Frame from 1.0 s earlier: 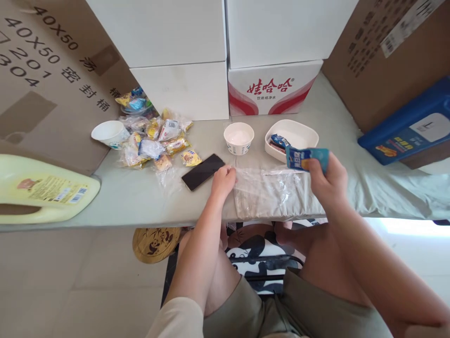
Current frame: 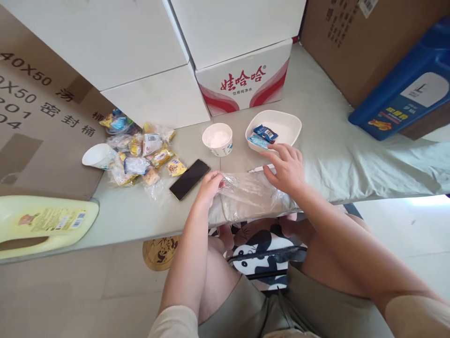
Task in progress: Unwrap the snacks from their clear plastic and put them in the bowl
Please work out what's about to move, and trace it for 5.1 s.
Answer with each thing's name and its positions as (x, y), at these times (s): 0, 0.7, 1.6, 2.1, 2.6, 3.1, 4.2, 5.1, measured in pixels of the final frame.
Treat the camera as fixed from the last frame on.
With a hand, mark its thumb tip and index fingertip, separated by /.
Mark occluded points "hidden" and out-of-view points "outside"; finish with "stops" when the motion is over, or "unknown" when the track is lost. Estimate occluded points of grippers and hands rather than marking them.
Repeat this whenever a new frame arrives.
clear plastic wrap sheet: (255, 194) (249, 189) (247, 199) (249, 186) (246, 187) (251, 190) (261, 236) (260, 202)
left hand: (224, 176)/(223, 181) (228, 174)/(225, 176) (220, 183)/(213, 186) (210, 169)/(210, 172) (202, 165)/(203, 166) (215, 184)/(213, 179) (247, 192)/(244, 194) (254, 187)/(247, 182)
right hand: (265, 166)/(259, 155) (260, 173)/(254, 170) (275, 176)/(274, 175) (279, 164)/(278, 153) (280, 165)/(286, 153) (286, 173)/(282, 170) (266, 213)/(260, 201) (270, 188)/(267, 187)

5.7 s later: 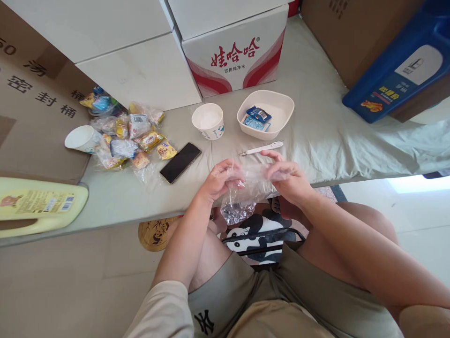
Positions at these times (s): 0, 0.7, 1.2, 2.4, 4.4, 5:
clear plastic wrap sheet: (247, 189) (252, 179) (241, 171) (244, 159) hidden hidden
left hand: (240, 170)/(239, 170) (247, 175)/(246, 166) (220, 164)/(221, 166) (243, 155)/(244, 155) (201, 108)/(205, 107) (172, 161)/(169, 154)
right hand: (265, 173)/(265, 176) (259, 170)/(259, 155) (258, 159)/(253, 161) (249, 160)/(252, 150) (237, 166)/(233, 171) (240, 174)/(237, 177)

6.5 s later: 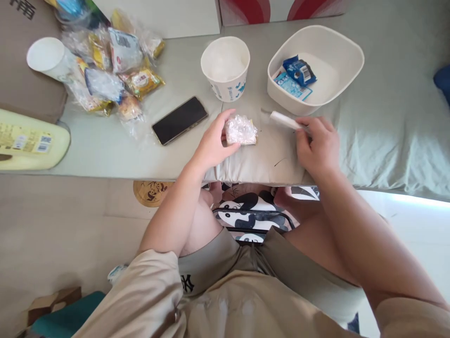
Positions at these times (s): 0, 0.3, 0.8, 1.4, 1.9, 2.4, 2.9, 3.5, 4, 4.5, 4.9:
yellow snack packet: (241, 131) (250, 136) (241, 134) (257, 154) (258, 154) (245, 136) (252, 142) (249, 148) (251, 147) (245, 143) (249, 145)
clear plastic wrap sheet: (241, 130) (250, 134) (241, 132) (252, 144) (255, 149) (260, 125) (257, 141) (243, 156) (247, 156) (245, 155) (250, 153)
white craft knife: (288, 121) (270, 137) (287, 135) (302, 129) stops
left hand: (225, 128)/(215, 110) (226, 133)/(219, 115) (224, 138)/(221, 119) (232, 130)/(230, 130) (232, 133)/(230, 131) (231, 141)/(232, 131) (238, 141)/(237, 142) (222, 159)/(227, 155) (229, 144)/(231, 148) (227, 151)/(234, 144) (237, 152)/(227, 151)
right hand: (300, 130)/(292, 123) (288, 142)/(277, 138) (306, 136)/(293, 135) (275, 154)/(267, 141) (277, 152)/(268, 147) (285, 143)/(291, 120) (283, 144)/(278, 146) (273, 156)/(270, 168) (278, 152)/(265, 141) (277, 147)/(270, 147) (275, 151)/(265, 151)

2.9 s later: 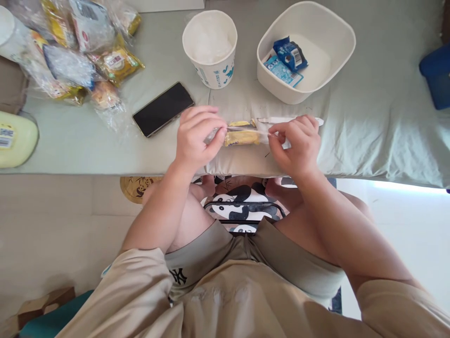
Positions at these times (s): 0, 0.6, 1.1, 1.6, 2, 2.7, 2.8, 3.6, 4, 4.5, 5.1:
yellow snack packet: (241, 132) (238, 139) (240, 138) (234, 134) (238, 136) (265, 133) (300, 107) (306, 62) stops
clear plastic wrap sheet: (246, 132) (234, 147) (237, 147) (236, 147) (241, 144) (230, 140) (239, 140) (241, 153) (244, 149) (247, 141) (235, 130)
left hand: (226, 132)/(225, 133) (210, 151)/(216, 147) (217, 136)/(219, 140) (216, 143)/(222, 135) (225, 144)/(216, 143) (207, 112)/(196, 122) (208, 115)/(198, 123) (218, 137)/(206, 148) (205, 127)/(204, 113) (203, 116)/(196, 100) (178, 94)/(161, 88)
right hand: (273, 134)/(268, 137) (262, 148)/(260, 160) (267, 143)/(255, 132) (267, 137)/(260, 138) (264, 142)/(254, 142) (266, 138)/(262, 124) (292, 117)/(294, 102) (262, 143)/(267, 109) (288, 113)/(289, 126) (310, 99)/(310, 105) (285, 119)/(288, 113)

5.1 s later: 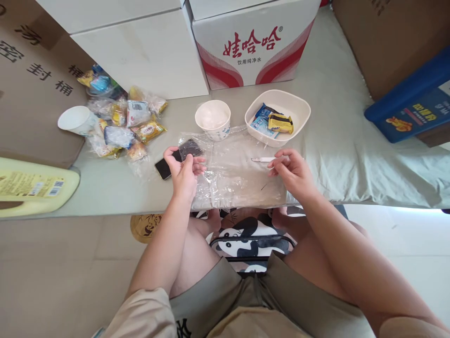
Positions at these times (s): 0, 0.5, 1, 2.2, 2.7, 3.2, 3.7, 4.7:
clear plastic wrap sheet: (236, 171) (243, 171) (238, 179) (251, 180) (249, 179) (248, 189) (244, 182) (251, 166)
left hand: (195, 151)/(182, 147) (209, 167)/(210, 160) (189, 151)/(192, 165) (243, 175)/(238, 172) (237, 175)/(237, 170) (233, 179)/(237, 177) (238, 171)/(236, 171) (227, 170)/(220, 165)
right hand: (272, 162)/(274, 157) (280, 160)/(278, 157) (281, 161)/(283, 164) (260, 166)/(265, 167) (263, 173)/(260, 168) (257, 173)/(261, 163) (254, 176)/(257, 175) (263, 167)/(268, 166)

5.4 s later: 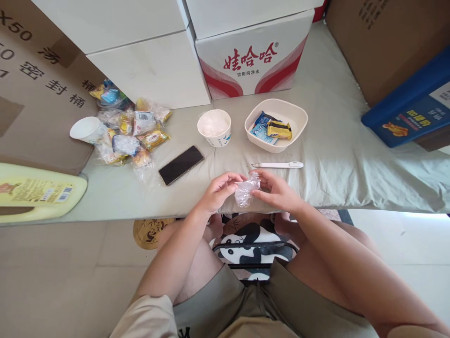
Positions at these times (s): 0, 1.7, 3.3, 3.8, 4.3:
orange snack in clear plastic: (142, 159) (142, 159) (143, 170) (229, 163) (235, 169)
left hand: (240, 185)/(241, 182) (232, 185)/(240, 181) (235, 187)/(239, 186) (233, 170)/(234, 170) (233, 152)/(242, 161)
right hand: (250, 191)/(249, 173) (217, 142)/(212, 141) (135, 164)/(137, 165) (218, 183)/(215, 170) (284, 172)/(276, 162)

